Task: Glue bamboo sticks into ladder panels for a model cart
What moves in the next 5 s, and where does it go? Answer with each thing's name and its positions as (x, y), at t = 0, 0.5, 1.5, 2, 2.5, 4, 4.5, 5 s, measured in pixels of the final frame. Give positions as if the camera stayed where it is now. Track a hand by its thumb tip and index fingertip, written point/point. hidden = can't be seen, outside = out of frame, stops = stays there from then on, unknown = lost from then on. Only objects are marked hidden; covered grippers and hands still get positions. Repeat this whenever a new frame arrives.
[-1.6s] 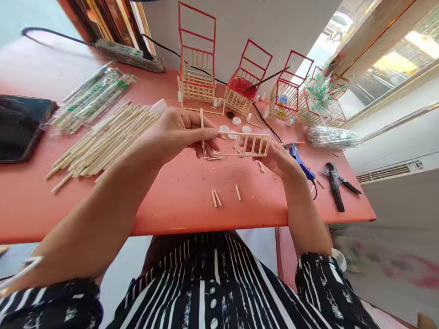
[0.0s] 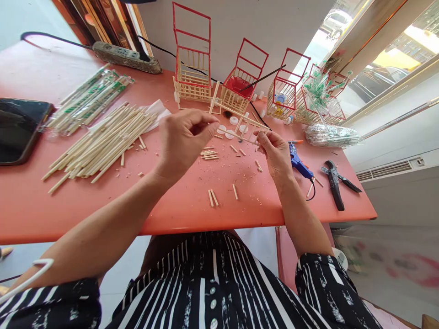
bamboo ladder panel: (238, 122) (226, 130) (224, 132) (225, 131) (226, 130) (236, 135) (236, 129) (234, 119)
left hand: (217, 125)/(220, 128) (224, 137)/(221, 145) (222, 136)/(219, 145) (223, 135)/(220, 144) (221, 134)/(218, 144) (220, 142)/(214, 143) (222, 139)/(215, 140) (221, 132)/(215, 132)
right hand: (259, 130)/(253, 136) (245, 135)/(243, 141) (242, 138)/(241, 147) (241, 139)/(240, 147) (244, 138)/(243, 145) (257, 135)/(253, 142) (259, 131)/(252, 138) (250, 138)/(246, 142)

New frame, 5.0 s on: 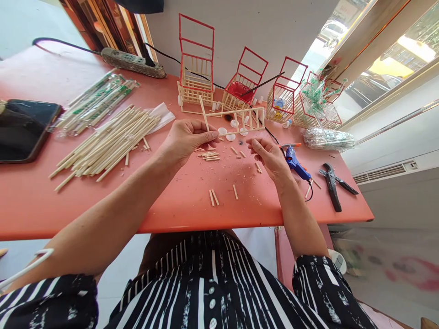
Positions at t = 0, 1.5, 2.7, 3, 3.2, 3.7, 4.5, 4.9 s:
bamboo ladder panel: (235, 122) (244, 140) (244, 140) (245, 140) (245, 140) (245, 140) (244, 140) (244, 135)
left hand: (222, 134)/(217, 134) (233, 149)/(230, 153) (234, 150)/(231, 154) (234, 149)/(230, 153) (235, 150)/(230, 153) (235, 149)/(230, 153) (236, 149)/(227, 152) (234, 143)/(226, 147)
right hand: (249, 140)/(246, 144) (248, 137)/(249, 144) (248, 139)/(249, 145) (249, 140)/(249, 146) (249, 140)/(250, 147) (249, 140)/(250, 149) (255, 136)/(253, 142) (274, 128)/(276, 123)

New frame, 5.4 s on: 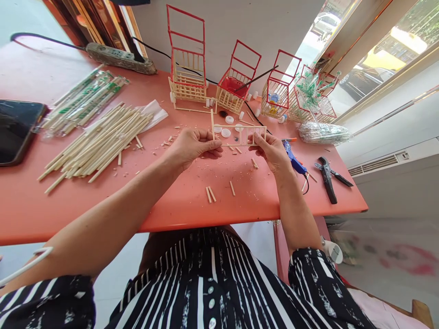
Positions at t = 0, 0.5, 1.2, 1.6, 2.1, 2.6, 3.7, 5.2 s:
bamboo ladder panel: (239, 135) (233, 141) (222, 146) (222, 147) (221, 149) (221, 150) (220, 150) (232, 133)
left hand: (229, 141)/(218, 145) (211, 121)/(208, 119) (224, 135)/(226, 136) (224, 136)/(226, 139) (222, 138)/(222, 142) (221, 140)/(221, 145) (219, 141)/(222, 142) unknown
right hand: (254, 130)/(249, 139) (243, 134)/(242, 145) (229, 139)/(230, 154) (228, 139)/(230, 154) (226, 142)/(228, 155) (224, 142)/(227, 156) (225, 143)/(226, 155) (244, 130)/(244, 142)

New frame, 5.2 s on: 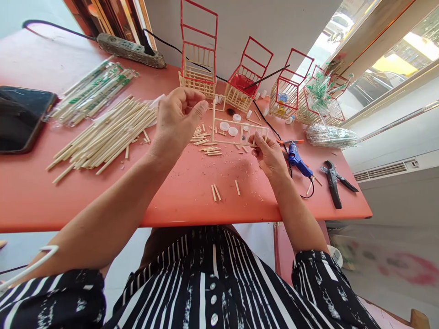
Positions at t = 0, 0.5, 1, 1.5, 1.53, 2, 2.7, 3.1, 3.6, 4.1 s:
bamboo ladder panel: (240, 133) (241, 131) (231, 117) (211, 93) (209, 91) (182, 63) (221, 107) (230, 119) (221, 115) (224, 116)
short bamboo stick: (237, 187) (237, 187) (237, 187) (237, 187) (237, 187) (237, 187) hidden hidden (226, 119) (224, 122)
right hand: (253, 130)/(252, 142) (257, 125)/(256, 141) (255, 130)/(253, 136) (240, 165)/(246, 176) (241, 164)/(245, 177) (341, 139)/(340, 124) (236, 180)/(241, 185) (237, 129)/(241, 135) (228, 115)/(233, 123) (272, 137)/(273, 130)

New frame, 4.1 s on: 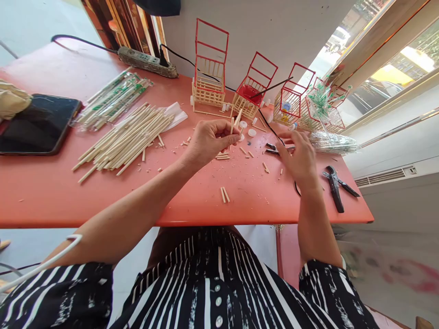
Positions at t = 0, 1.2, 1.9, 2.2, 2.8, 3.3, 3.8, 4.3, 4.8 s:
bamboo ladder panel: (235, 124) (233, 120) (232, 117) (232, 117) (231, 118) (232, 117) (230, 114) (234, 115) (236, 119)
blue hot glue gun: hidden (301, 139) (278, 143) (278, 143) (277, 144) (276, 145) (301, 155) (298, 157) (300, 159)
left hand: (242, 138)/(239, 138) (239, 137)/(236, 139) (239, 135)/(234, 138) (237, 135)/(235, 138) (238, 134)/(235, 137) (237, 134)/(235, 137) (236, 131)/(234, 132) (241, 135)/(237, 136) (240, 136)/(239, 138)
right hand: (277, 144)/(278, 137) (293, 147)/(286, 150) (270, 152)/(268, 163) (270, 152)/(272, 167) (269, 154)/(271, 168) (269, 154)/(271, 154) (302, 164)/(304, 150) (301, 162)/(304, 147) (242, 137)/(243, 137)

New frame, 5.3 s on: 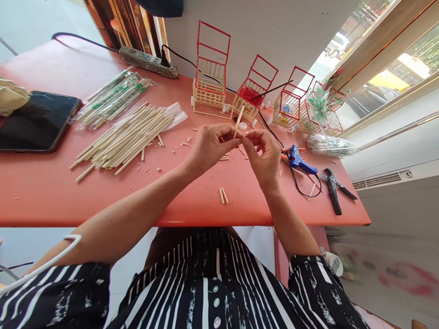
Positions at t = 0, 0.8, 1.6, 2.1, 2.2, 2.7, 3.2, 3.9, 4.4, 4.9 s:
bamboo ladder panel: (238, 122) (241, 135) (252, 135) (252, 134) (252, 134) (252, 135) (249, 125) (254, 126) stops
short bamboo stick: (241, 133) (245, 134) (251, 135) (251, 134) (250, 134) (250, 134) (246, 128) stops
left hand: (245, 140)/(239, 144) (231, 131)/(226, 133) (240, 134)/(235, 136) (241, 136)/(236, 138) (240, 136)/(236, 138) (241, 136)/(235, 139) (236, 127)/(230, 129) (238, 127)/(231, 130) stops
right hand: (242, 135)/(245, 138) (253, 136)/(254, 139) (251, 136)/(250, 141) (251, 135)/(250, 140) (250, 135)/(249, 140) (250, 134)/(250, 140) (261, 130)/(259, 137) (251, 133)/(248, 144) stops

